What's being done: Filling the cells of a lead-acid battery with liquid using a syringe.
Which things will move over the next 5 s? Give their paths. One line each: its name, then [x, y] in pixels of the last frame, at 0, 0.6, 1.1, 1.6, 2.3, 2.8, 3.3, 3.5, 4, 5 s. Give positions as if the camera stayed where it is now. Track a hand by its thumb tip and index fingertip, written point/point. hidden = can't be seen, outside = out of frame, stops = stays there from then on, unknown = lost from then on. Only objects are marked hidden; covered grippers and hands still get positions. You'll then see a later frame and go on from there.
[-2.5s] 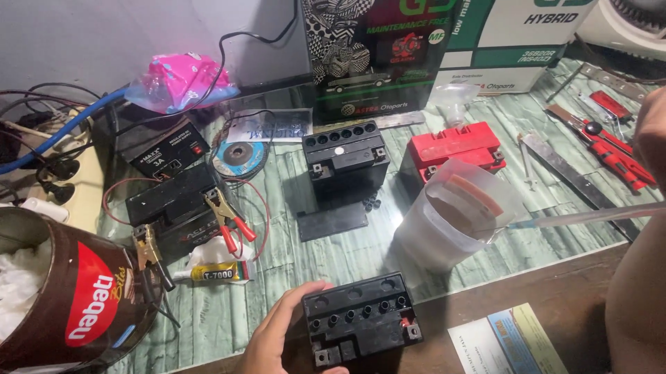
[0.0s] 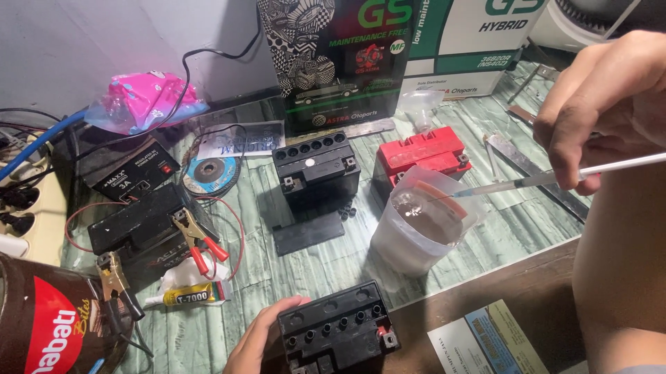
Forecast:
thin clear syringe with white plunger: [552, 178] [536, 215] [522, 216] [520, 215] [499, 216] [504, 197] [514, 180] [421, 235] [297, 312] [289, 327]
left hand: [317, 370]/[302, 296] [307, 357]/[302, 299] [318, 370]/[306, 291] [326, 365]/[306, 289] outside/[314, 288] outside/[308, 293] outside/[306, 292] outside/[305, 294] outside/[297, 285] [278, 354]/[295, 332]
right hand: [635, 109]/[570, 184] outside/[532, 220] outside/[525, 216] [632, 214]/[537, 220] [565, 233]/[545, 227] [560, 206]/[551, 219] [521, 168]/[541, 191] [447, 229]/[427, 205] [296, 299]/[296, 276] [287, 353]/[285, 325]

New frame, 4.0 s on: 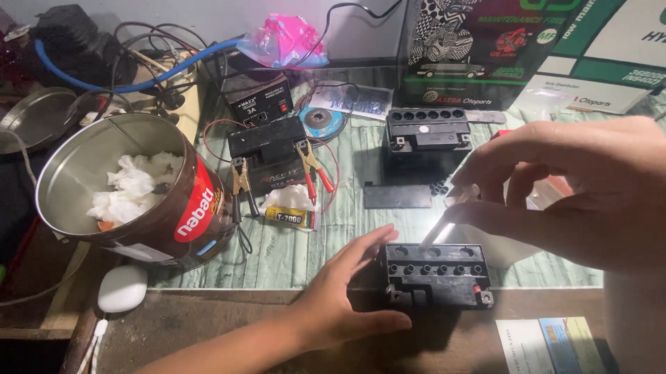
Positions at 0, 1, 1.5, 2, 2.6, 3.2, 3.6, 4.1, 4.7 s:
thin clear syringe with white plunger: [445, 221] [408, 245] [407, 249] [405, 254] [400, 255] [407, 251] [416, 246] [412, 239] [415, 233]
left hand: [405, 320]/[393, 228] [387, 267]/[397, 259] [385, 268]/[396, 265] [392, 270]/[389, 263] [396, 269]/[389, 264] [398, 273]/[392, 269] [398, 274]/[393, 268] [395, 277]/[392, 267] [402, 311]/[394, 262]
right hand: [445, 211]/[456, 191] [415, 258]/[417, 236] [406, 264]/[417, 249] [410, 265]/[404, 248] [418, 243]/[419, 241] [426, 238]/[436, 229] [439, 240]/[480, 251] [445, 265]/[429, 184] [419, 249]/[420, 252]

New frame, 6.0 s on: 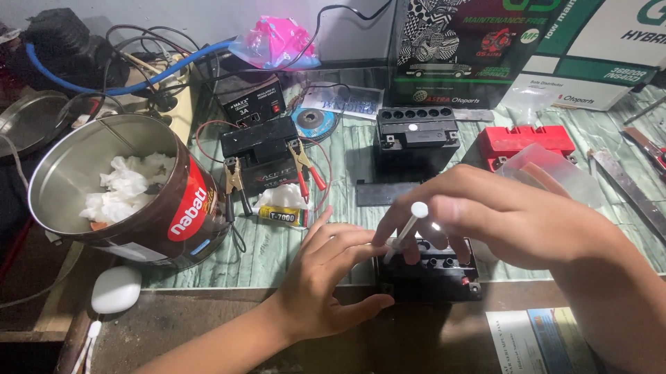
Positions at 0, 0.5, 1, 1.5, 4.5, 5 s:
thin clear syringe with white plunger: [404, 233] [404, 237] [404, 236] [403, 237] [640, 152] [449, 218]
left hand: [391, 298]/[387, 249] [391, 301]/[385, 251] [392, 302]/[386, 254] [391, 300]/[387, 252] [393, 298]/[387, 236] [380, 284]/[380, 223]
right hand: [427, 207]/[380, 243] [416, 214]/[384, 258] [416, 207]/[381, 256] [413, 212]/[383, 262] [646, 80]/[632, 66] [473, 206]/[451, 202]

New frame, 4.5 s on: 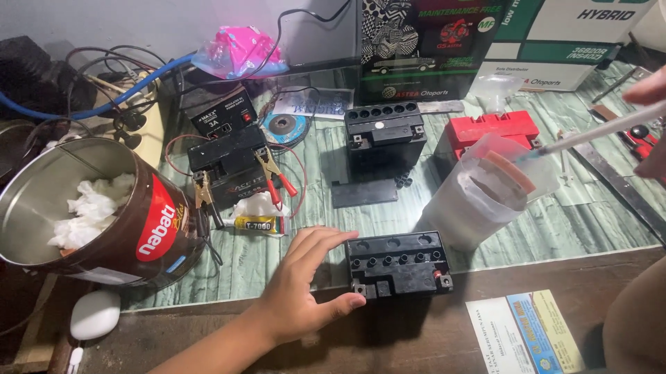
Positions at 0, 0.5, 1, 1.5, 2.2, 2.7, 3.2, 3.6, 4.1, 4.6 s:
thin clear syringe with white plunger: [598, 132] [396, 219] [384, 230] [376, 238] [374, 244] [377, 244] [376, 245] [382, 239] [390, 232] [387, 231]
left hand: [361, 300]/[357, 237] [345, 288]/[345, 226] [372, 260]/[374, 236] [371, 261]/[371, 249] [371, 269]/[369, 257] [370, 265]/[369, 254] [368, 259]/[359, 262] [372, 257]/[368, 256] [372, 257]/[366, 257] [375, 308]/[371, 255]
right hand: [597, 60]/[581, 48] [418, 205]/[396, 203] [401, 221]/[380, 219] [387, 243]/[370, 239] [384, 250]/[366, 249] [382, 253]/[365, 250] [388, 240]/[398, 228] [394, 227]/[396, 213] [404, 216]/[408, 198] [423, 336]/[394, 287]

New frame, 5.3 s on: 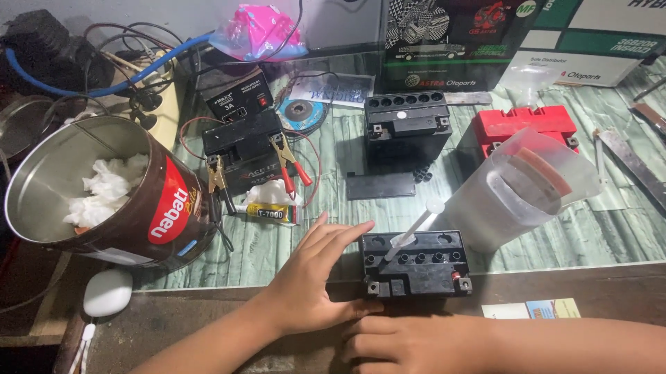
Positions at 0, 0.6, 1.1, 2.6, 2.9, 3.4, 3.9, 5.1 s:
right hand: outside/[362, 373] [376, 369]/[328, 356] [418, 368]/[404, 352] [524, 272]/[529, 250] [471, 317]/[451, 231] [443, 311]/[431, 232] stops

